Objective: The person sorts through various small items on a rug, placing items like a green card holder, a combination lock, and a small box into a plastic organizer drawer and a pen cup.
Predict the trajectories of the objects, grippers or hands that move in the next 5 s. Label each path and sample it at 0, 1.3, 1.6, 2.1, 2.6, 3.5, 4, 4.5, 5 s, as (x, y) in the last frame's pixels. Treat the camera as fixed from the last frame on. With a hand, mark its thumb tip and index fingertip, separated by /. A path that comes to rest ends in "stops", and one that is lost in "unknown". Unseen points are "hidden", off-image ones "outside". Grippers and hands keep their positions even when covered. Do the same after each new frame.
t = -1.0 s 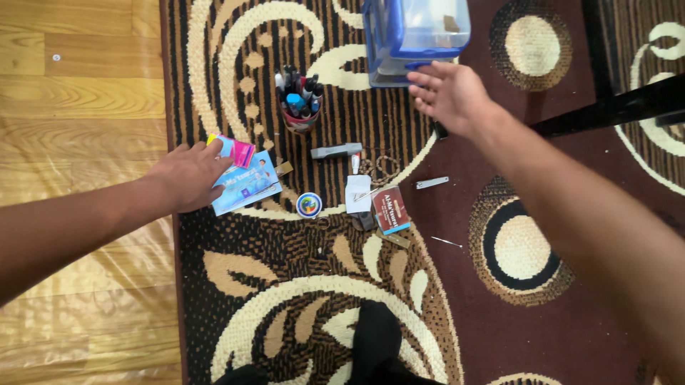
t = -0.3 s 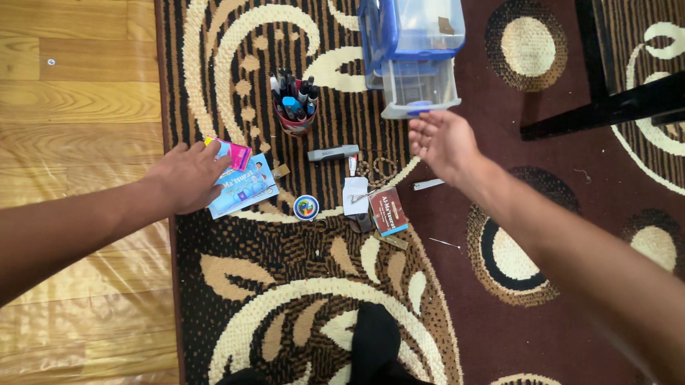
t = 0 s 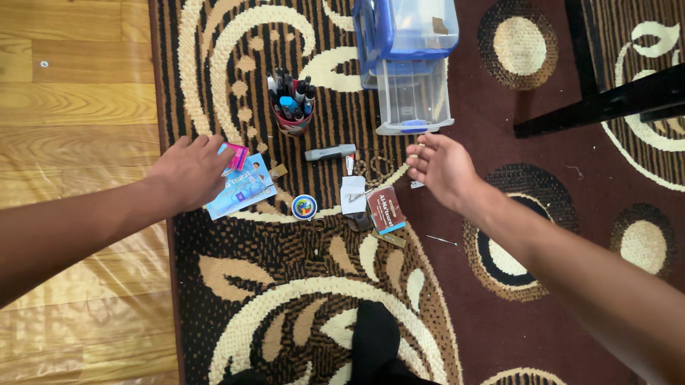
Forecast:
clear plastic drawer with blue handle: (413, 99) (410, 115) stops
light blue booklet: (242, 187) (252, 187) (245, 192) (258, 215) (294, 213) (319, 175) (399, 121) (410, 92) (413, 92)
small maroon booklet: (386, 211) (386, 213) (377, 215) (375, 220) (374, 224) (317, 185) (394, 131) (404, 90) (404, 85)
left hand: (221, 182)/(224, 158) (240, 203)/(216, 169) (231, 210)/(213, 175) (250, 239)/(255, 209) (287, 219)/(290, 211) (308, 166)/(311, 165) (325, 171)/(313, 170) (301, 193)/(296, 189) (297, 196)/(293, 190)
right hand: (427, 134)/(420, 139) (386, 215)/(403, 198) (379, 220)/(393, 195) (382, 223)/(389, 202) (377, 227)/(379, 196) (321, 178)/(327, 159) (404, 135)/(404, 125) (411, 87)/(419, 89) (416, 107)/(426, 94)

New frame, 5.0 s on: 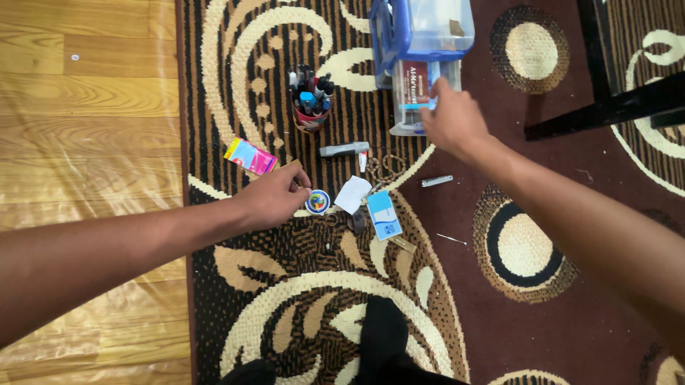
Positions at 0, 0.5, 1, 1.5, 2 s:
gray stapler: (345, 150) (345, 150) (345, 150) (345, 150) (331, 146)
left hand: (308, 192)/(303, 186) (302, 194)/(298, 188) (301, 193)/(298, 186) (293, 192)/(288, 187) (283, 169)/(276, 159)
right hand: (426, 106)/(436, 94) (416, 105)/(413, 94) (419, 113)/(408, 101) (361, 152)/(364, 142) (348, 159)/(343, 136)

